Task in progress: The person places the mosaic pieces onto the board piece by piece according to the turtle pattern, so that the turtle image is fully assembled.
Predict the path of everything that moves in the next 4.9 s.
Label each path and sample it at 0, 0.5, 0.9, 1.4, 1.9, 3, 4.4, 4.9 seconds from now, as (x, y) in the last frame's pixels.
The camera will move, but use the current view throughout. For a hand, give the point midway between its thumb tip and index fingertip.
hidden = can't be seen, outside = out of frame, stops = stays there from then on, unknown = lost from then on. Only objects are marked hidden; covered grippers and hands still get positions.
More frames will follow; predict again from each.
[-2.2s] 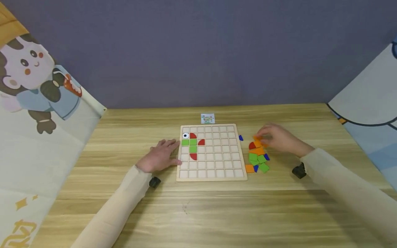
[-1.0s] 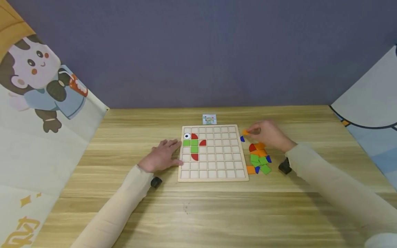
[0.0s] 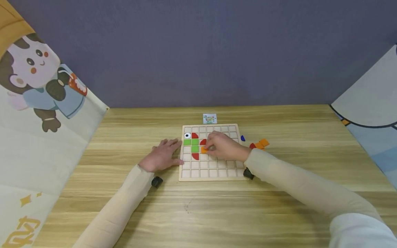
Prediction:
orange square tile: (264, 143) (264, 143) (264, 143) (264, 143) (267, 149) (218, 157) (203, 161) (203, 161)
right hand: (207, 153) (205, 154) (214, 150) (269, 146) (271, 151) (222, 161) (249, 153) (261, 169)

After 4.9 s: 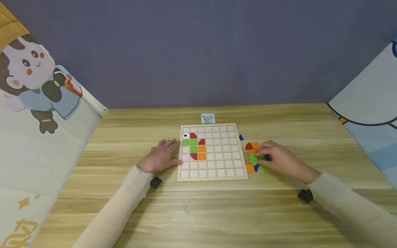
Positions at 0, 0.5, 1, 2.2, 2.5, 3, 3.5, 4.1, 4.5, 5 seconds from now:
green square tile: (253, 156) (251, 156) (222, 146) (210, 140) stops
orange square tile: (255, 145) (255, 145) hidden hidden hidden (254, 142) (239, 140) (211, 150) (210, 149) (211, 146)
right hand: (258, 162) (254, 159) (225, 148) (222, 140) (246, 142) (259, 145) (242, 143) (214, 152) (212, 152) (226, 141)

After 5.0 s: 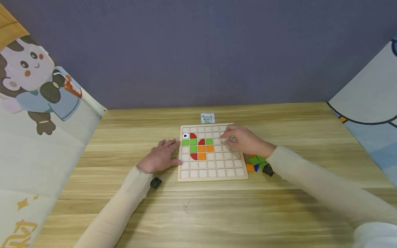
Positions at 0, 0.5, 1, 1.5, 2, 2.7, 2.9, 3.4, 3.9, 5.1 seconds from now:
green square tile: (254, 161) (254, 161) (252, 158) (252, 159) (244, 155) (210, 156) stops
orange square tile: (251, 153) (251, 153) (251, 153) (251, 153) (251, 153) (251, 153) (251, 153) (251, 153) (252, 150) (240, 144)
right hand: (225, 143) (257, 157) (257, 162) (257, 165) (247, 161) (213, 160) (213, 160) (219, 154) (254, 150) (244, 147)

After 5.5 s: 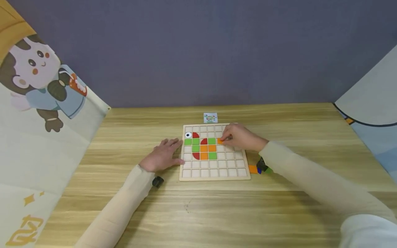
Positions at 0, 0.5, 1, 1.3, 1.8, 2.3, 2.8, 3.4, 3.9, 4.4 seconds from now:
green square tile: (266, 157) (266, 157) (266, 157) (266, 157) (263, 149) (262, 148) (258, 148) (228, 145) (222, 145) (222, 144)
right hand: (223, 143) (227, 138) (259, 144) (270, 154) (268, 158) (265, 154) (263, 155) (232, 149) (225, 148) (240, 151)

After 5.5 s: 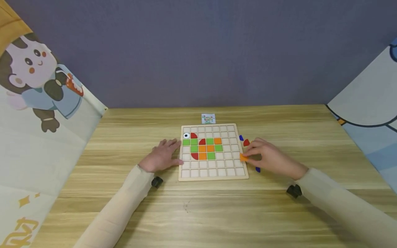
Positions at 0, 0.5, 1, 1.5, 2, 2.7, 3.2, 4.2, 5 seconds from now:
orange square tile: (243, 158) (222, 157) stops
red quarter-circle tile: (246, 143) (246, 143) (246, 143) (246, 143) (246, 143) (232, 140) (225, 140) stops
right hand: (247, 161) (226, 159) (222, 159) (248, 142) (250, 145) (235, 144) (227, 144) (233, 141) (266, 151)

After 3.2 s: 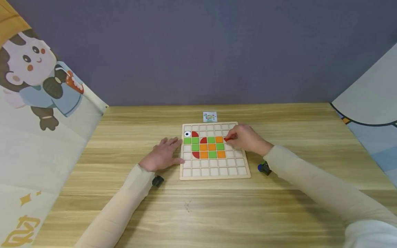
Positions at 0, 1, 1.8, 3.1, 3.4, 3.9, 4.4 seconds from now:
orange square tile: hidden hidden (260, 144) (254, 145) (234, 148) (229, 147) (229, 147)
right hand: (229, 143) (235, 140) (268, 151) (258, 148) (238, 151) (232, 150) (255, 152)

